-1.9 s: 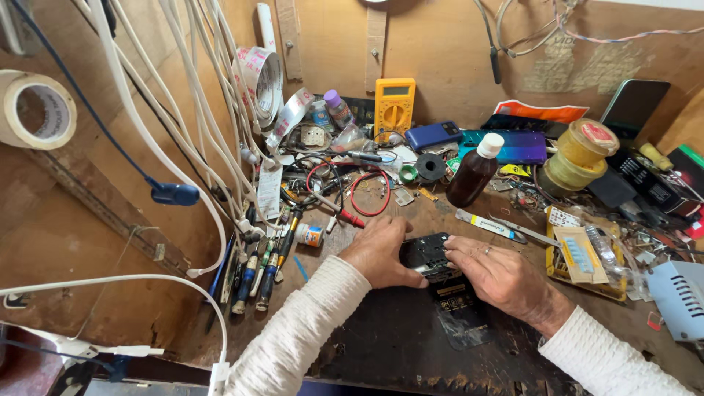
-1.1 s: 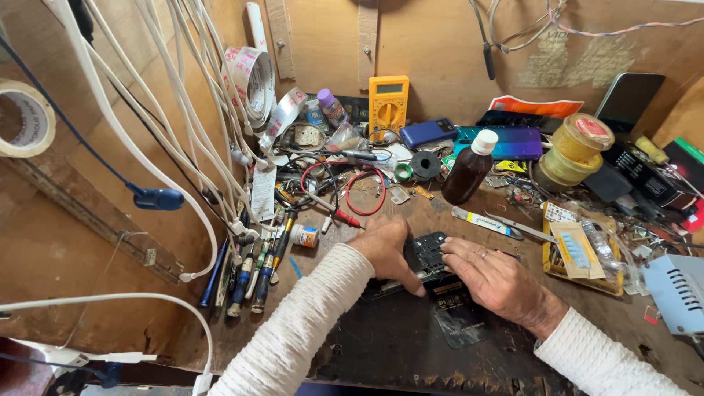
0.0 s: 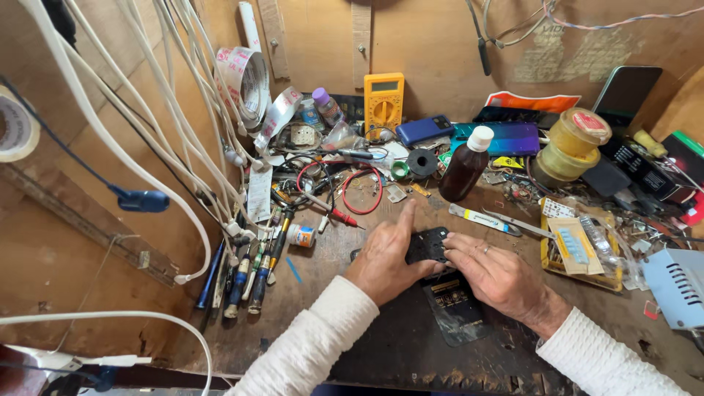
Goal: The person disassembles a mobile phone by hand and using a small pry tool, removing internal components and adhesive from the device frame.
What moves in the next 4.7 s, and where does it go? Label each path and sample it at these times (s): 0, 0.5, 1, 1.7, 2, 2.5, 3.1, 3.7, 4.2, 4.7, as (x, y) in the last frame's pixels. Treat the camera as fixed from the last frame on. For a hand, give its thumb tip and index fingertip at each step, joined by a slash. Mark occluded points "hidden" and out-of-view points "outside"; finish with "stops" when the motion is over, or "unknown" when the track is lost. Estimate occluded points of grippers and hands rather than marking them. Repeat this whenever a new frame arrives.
left hand: (436, 272)/(408, 199) (437, 262)/(410, 197) (440, 266)/(424, 207) (440, 265)/(419, 208) (441, 267)/(407, 202) (439, 267)/(401, 197) (438, 265)/(409, 203) stops
right hand: (459, 263)/(451, 247) (455, 259)/(451, 242) (455, 261)/(454, 236) (463, 261)/(455, 239) (460, 262)/(455, 240) (459, 261)/(455, 239) (459, 259)/(457, 238) (458, 260)/(459, 232) (471, 248)/(474, 216) (472, 248)/(473, 230)

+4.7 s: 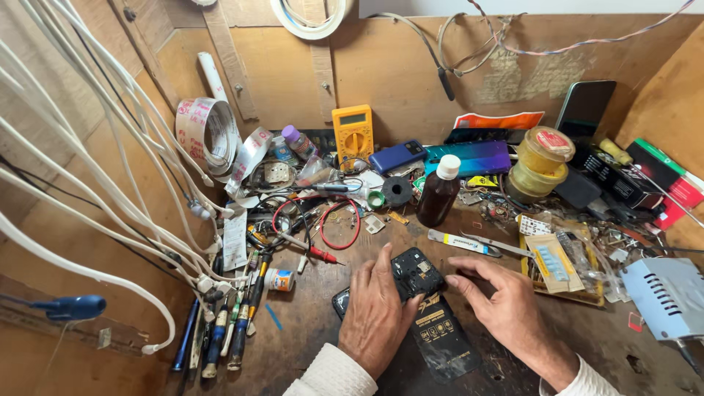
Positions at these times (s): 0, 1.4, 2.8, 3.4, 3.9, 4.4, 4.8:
left hand: (416, 300)/(385, 244) (414, 298)/(369, 249) (417, 297)/(384, 252) (419, 299)/(388, 253) stops
right hand: (453, 280)/(452, 261) (445, 278)/(441, 264) (446, 283)/(441, 270) (447, 283)/(442, 271) (451, 292)/(442, 285) (452, 289)/(438, 287) (451, 292)/(436, 290)

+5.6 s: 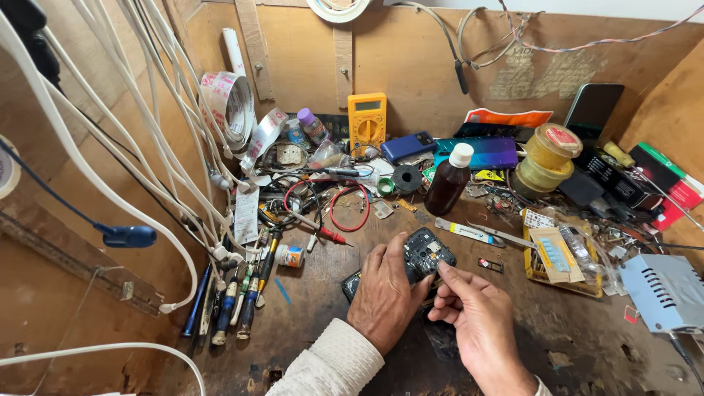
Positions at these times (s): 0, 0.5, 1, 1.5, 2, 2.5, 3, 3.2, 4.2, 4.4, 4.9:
opened black smartphone: (407, 268) (405, 267) (405, 265) (404, 263) (409, 263) (410, 268) (401, 269) (401, 268) (403, 269) (397, 273) (385, 267)
black inner phone cover with flap: (425, 254) (414, 255) (413, 252) (412, 251) (415, 249) (417, 253) (410, 259) (411, 258) (412, 249) (410, 246) (409, 234)
left hand: (427, 281)/(403, 232) (413, 296)/(376, 224) (415, 295)/(373, 227) (413, 294)/(373, 230) (419, 293)/(375, 233) (423, 298)/(387, 236) (411, 291)/(378, 261) (412, 290)/(379, 258) (403, 233)/(394, 243) (404, 238)/(398, 245) (401, 293)/(359, 241)
right hand: (449, 269)/(445, 277) (446, 262)/(443, 268) (440, 259)/(443, 268) (440, 259)/(454, 276) (450, 259)/(444, 262) (447, 259)/(444, 266) (450, 265)/(439, 272) (455, 264)/(439, 271) (437, 275)/(436, 259) (416, 257)/(415, 235) (412, 242)/(418, 245)

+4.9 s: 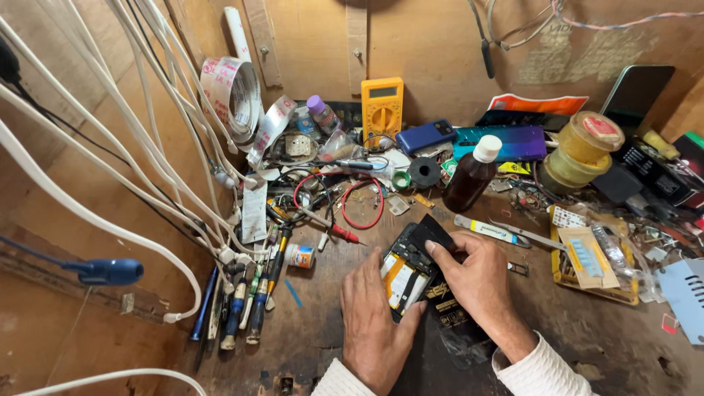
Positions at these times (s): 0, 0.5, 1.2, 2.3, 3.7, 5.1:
black inner phone cover with flap: (428, 238) (434, 232) (436, 228) (436, 221) (447, 225) (417, 261)
right hand: (431, 247)/(437, 250) (435, 240)/(437, 247) (440, 234)/(442, 247) (440, 224)/(441, 237) (457, 230)/(448, 237) (419, 302)/(415, 277)

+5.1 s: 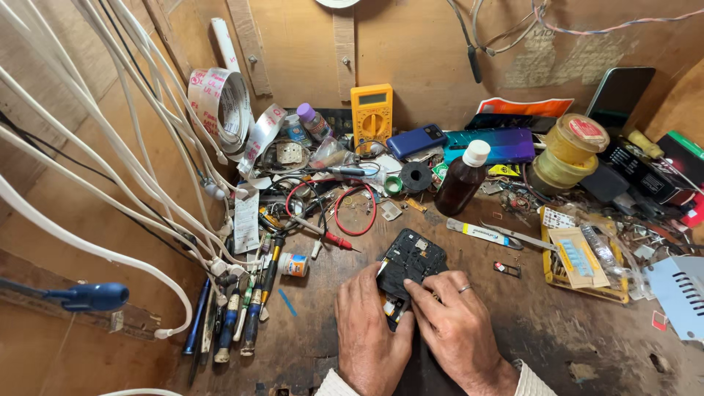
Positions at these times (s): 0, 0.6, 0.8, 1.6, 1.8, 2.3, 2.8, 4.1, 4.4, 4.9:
black inner phone cover with flap: (410, 264) (412, 262) (412, 260) (433, 229) (434, 224) (433, 232) (428, 221) (447, 222) (451, 224) (454, 228)
right hand: (413, 305)/(409, 281) (413, 303)/(409, 281) (420, 294)/(417, 274) (436, 247)/(443, 253) (436, 241)/(442, 249) (443, 238)/(444, 242) (423, 241)/(431, 232) (448, 228)/(447, 234) (452, 230)/(449, 234) (456, 233)/(452, 236)

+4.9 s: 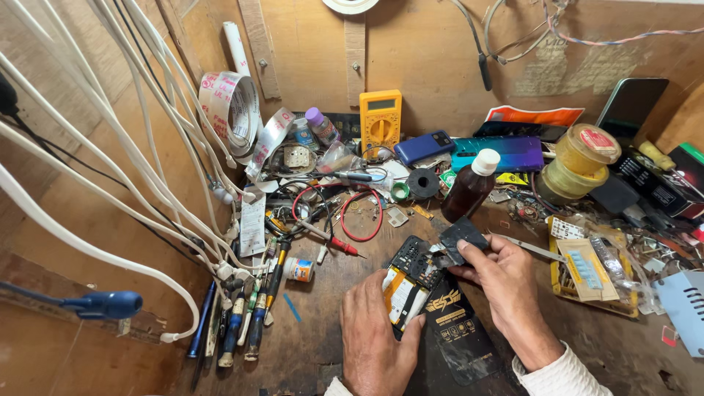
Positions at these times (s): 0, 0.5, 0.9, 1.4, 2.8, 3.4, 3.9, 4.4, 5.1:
black inner phone cover with flap: (462, 239) (461, 235) (465, 230) (463, 234) (412, 281) (414, 277) (410, 272) (405, 277) (423, 302)
left hand: (417, 321)/(380, 270) (418, 322)/(380, 271) (417, 323)/(379, 272) (416, 323)/(379, 273) (411, 326)/(377, 272) (413, 323)/(377, 270) (414, 326)/(376, 271) (413, 328)/(374, 271) (404, 297)/(374, 285)
right hand: (464, 244)/(460, 246) (462, 240)/(459, 243) (464, 235)/(463, 239) (463, 240)/(464, 239) (427, 307)/(423, 289) (423, 295)/(427, 272) (413, 297)/(413, 280) (404, 310)/(403, 292) (450, 292)/(454, 285)

